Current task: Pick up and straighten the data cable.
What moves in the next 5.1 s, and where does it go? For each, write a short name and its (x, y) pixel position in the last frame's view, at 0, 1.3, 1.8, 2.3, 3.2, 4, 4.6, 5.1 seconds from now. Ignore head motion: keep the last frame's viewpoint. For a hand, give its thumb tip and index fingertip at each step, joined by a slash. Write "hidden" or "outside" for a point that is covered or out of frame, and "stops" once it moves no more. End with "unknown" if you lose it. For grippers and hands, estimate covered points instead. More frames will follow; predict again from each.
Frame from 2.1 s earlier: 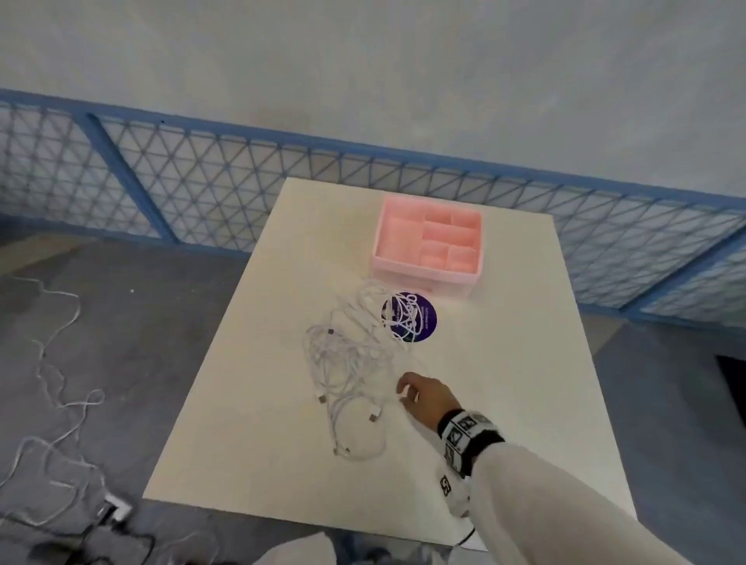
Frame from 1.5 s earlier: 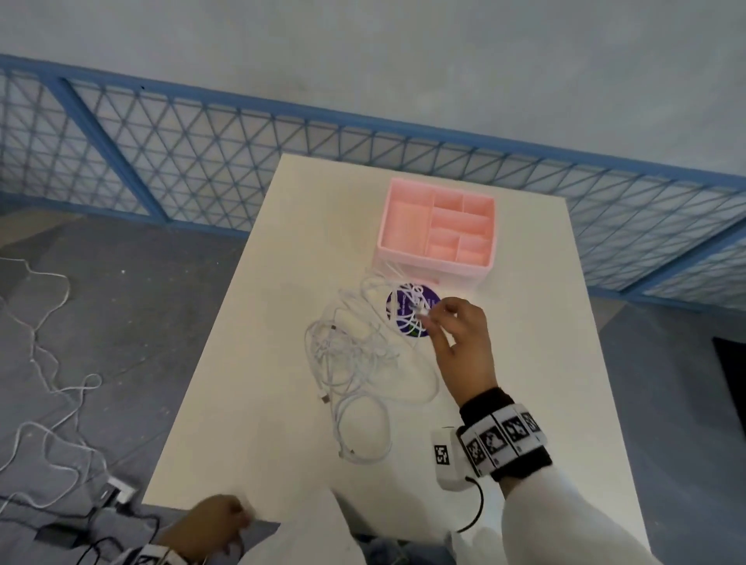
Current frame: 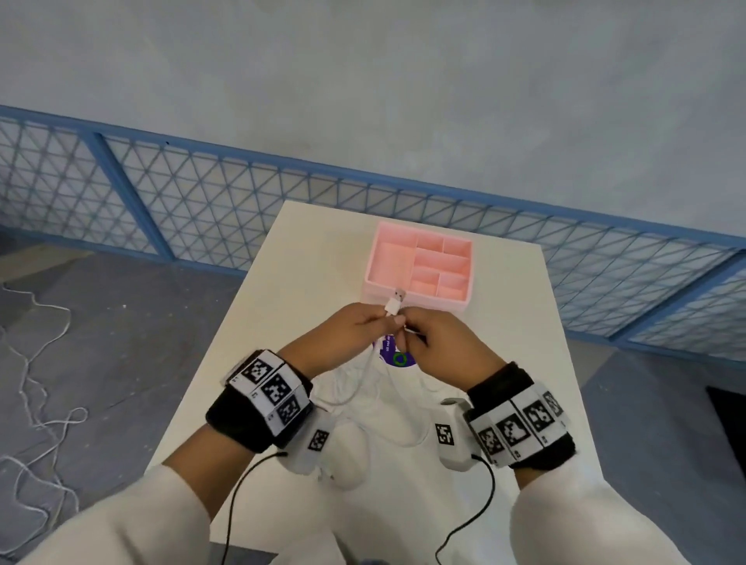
white data cable bunch: (367, 390) (376, 383) (347, 373) (327, 379) (360, 369) (384, 386) (358, 369) (371, 399)
left hand: (404, 320)/(409, 348) (299, 280)/(325, 295) (198, 346)/(231, 349) (244, 319)/(266, 312) (209, 264)/(232, 275) (394, 305)/(406, 338) (210, 291)/(227, 300) (411, 337)/(416, 366)
right hand: (408, 334)/(401, 345) (568, 387)/(540, 370) (323, 413)/(296, 406) (316, 334)/(314, 337) (490, 357)/(494, 361) (434, 336)/(436, 310) (548, 319)/(551, 324) (408, 334)/(405, 350)

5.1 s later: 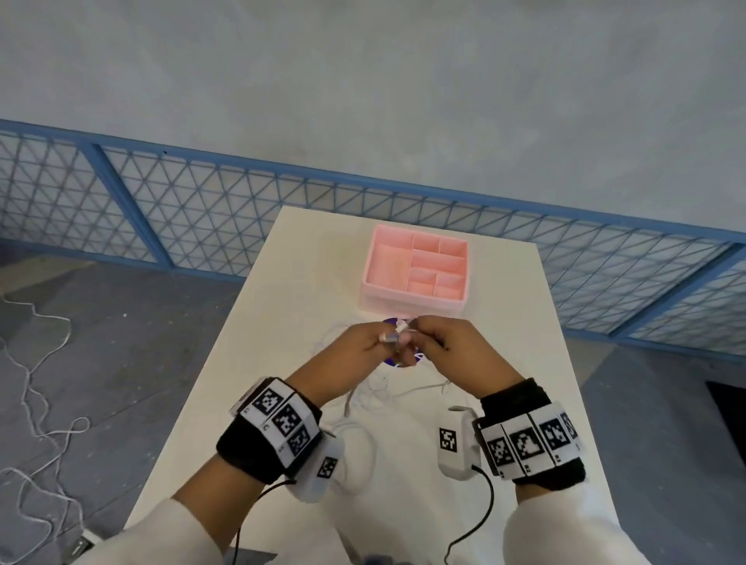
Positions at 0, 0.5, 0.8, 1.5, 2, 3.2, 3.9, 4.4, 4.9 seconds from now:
white data cable bunch: (371, 396) (368, 386) (377, 389) (376, 385) (377, 376) (369, 374) (382, 396) (361, 381) (331, 370)
left hand: (408, 335)/(414, 363) (254, 302)/(279, 302) (213, 293)/(234, 311) (302, 236)/(328, 244) (242, 254)/(268, 264) (209, 213)/(242, 214) (383, 293)/(393, 324) (236, 208)/(265, 215) (197, 237)/(228, 245)
right hand: (405, 332)/(403, 348) (519, 340)/(511, 334) (490, 302)/(491, 302) (454, 318)/(449, 314) (508, 238)/(491, 228) (496, 265)/(477, 257) (437, 315)/(440, 321) (478, 326)/(477, 332) (500, 244)/(481, 236)

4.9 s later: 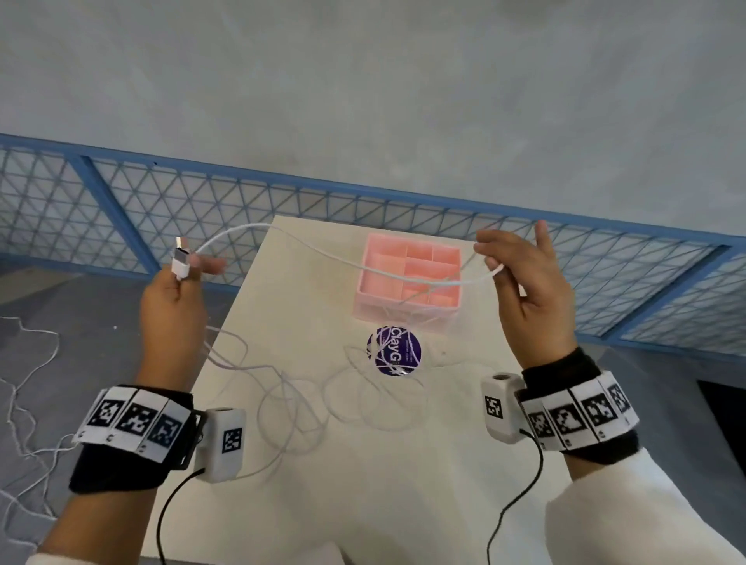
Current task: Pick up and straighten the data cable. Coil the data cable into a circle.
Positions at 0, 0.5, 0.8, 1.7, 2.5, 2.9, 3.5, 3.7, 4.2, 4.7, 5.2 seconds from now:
white data cable bunch: (326, 384) (347, 378) (391, 392) (340, 366) (353, 377) (360, 384) (353, 395) (337, 392) (327, 383) (388, 379) (373, 384)
left hand: (188, 252)/(220, 260) (186, 228)/(220, 248) (434, 333)/(448, 345) (184, 225)/(222, 233) (147, 273)/(190, 273) (217, 288)/(234, 285) (318, 353)/(336, 355) (287, 370)/(313, 382) (279, 340)/(308, 350) (363, 282)/(391, 295) (360, 265)/(386, 294)
right hand: (493, 255)/(473, 247) (518, 282)/(511, 274) (430, 316)/(445, 304) (487, 248)/(473, 241) (535, 385)/(528, 384) (526, 369)/(514, 372) (430, 384)/(415, 374) (413, 381)/(410, 374) (422, 337)/(407, 332) (432, 314)/(429, 334) (386, 325)/(380, 339)

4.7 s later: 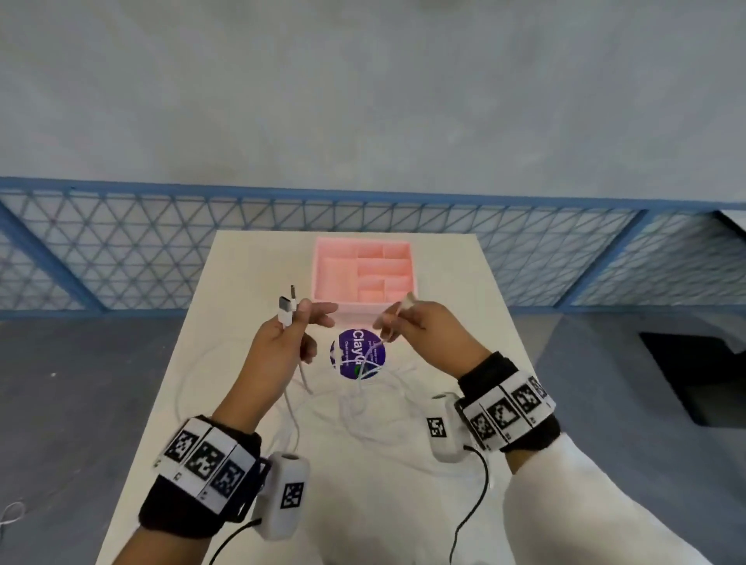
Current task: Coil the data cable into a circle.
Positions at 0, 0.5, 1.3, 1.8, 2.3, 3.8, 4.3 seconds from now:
white data cable bunch: (344, 390) (327, 398) (337, 395) (291, 407) (336, 399) (239, 413) (332, 425)
left hand: (305, 295)/(336, 303) (297, 278)/(328, 305) (348, 299)/(354, 289) (160, 270)/(187, 279) (335, 316)/(346, 299) (90, 259)/(128, 267) (358, 339)/(366, 326)
right hand: (382, 316)/(380, 337) (335, 336)/(331, 350) (353, 325)/(352, 333) (420, 335)/(421, 339) (361, 328)/(365, 344) (373, 354)/(366, 366) (351, 358)/(343, 327)

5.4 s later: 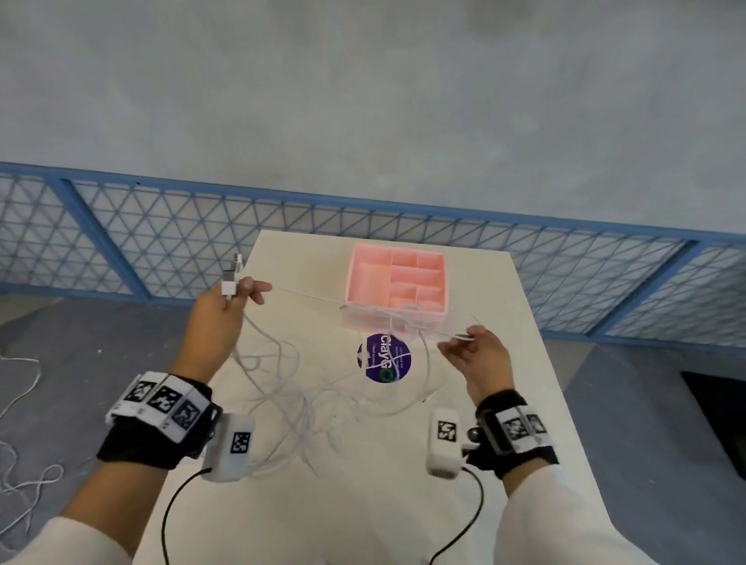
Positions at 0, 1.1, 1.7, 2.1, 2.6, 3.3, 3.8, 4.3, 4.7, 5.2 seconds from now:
white data cable bunch: (309, 390) (350, 388) (353, 377) (350, 378) (354, 380) (367, 386) (369, 380) (338, 402) (313, 394) (362, 381)
left hand: (252, 272)/(273, 294) (373, 333)/(369, 342) (345, 318)/(358, 331) (338, 309)/(355, 320) (339, 312)/(358, 328) (401, 339)/(412, 341) (375, 317)/(402, 324) (255, 337)/(280, 351) (148, 365)/(173, 373) (375, 310)/(389, 297)
right hand: (462, 333)/(462, 331) (385, 345)/(400, 300) (454, 323)/(464, 317) (439, 339)/(435, 313) (447, 323)/(439, 302) (414, 306)/(423, 305) (409, 323)/(407, 324) (461, 280)/(448, 279) (520, 312)/(493, 288) (420, 290)/(413, 294)

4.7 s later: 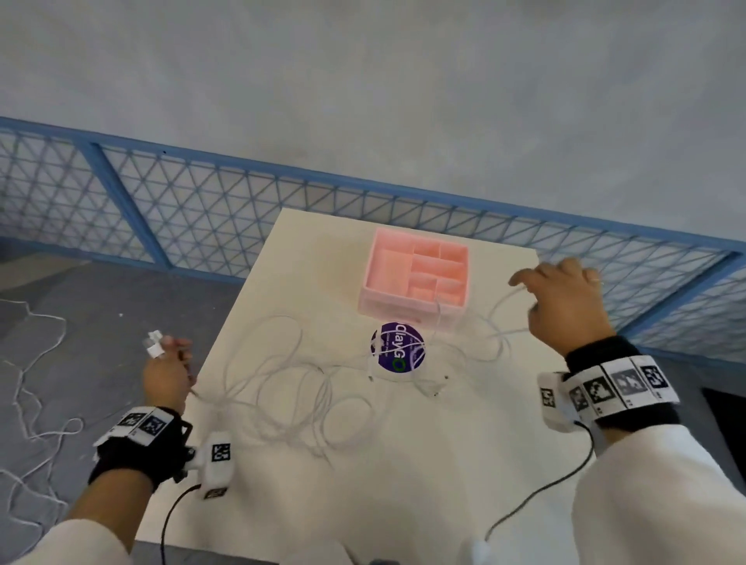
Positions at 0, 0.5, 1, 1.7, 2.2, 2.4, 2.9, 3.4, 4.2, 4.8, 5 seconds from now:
white data cable bunch: (326, 379) (380, 372) (360, 355) (328, 361) (317, 358) (316, 358) (314, 359) (339, 390) (323, 391) (345, 380) (341, 382)
left hand: (167, 335)/(190, 344) (398, 300)/(415, 287) (323, 281)/(332, 283) (267, 289)/(282, 263) (229, 264)/(243, 241) (252, 259)/(256, 249) (251, 245)/(261, 234) (314, 392)/(298, 423) (289, 450)/(283, 466) (309, 387)/(323, 377) (279, 363)/(283, 391)
right hand: (548, 314)/(521, 287) (447, 282)/(440, 286) (511, 324)/(505, 325) (537, 304)/(527, 310) (552, 333)/(554, 364) (569, 311)/(545, 341) (534, 407)/(567, 362) (435, 410)/(433, 409) (377, 413)/(377, 415) (458, 358)/(460, 368) (485, 354)/(474, 380)

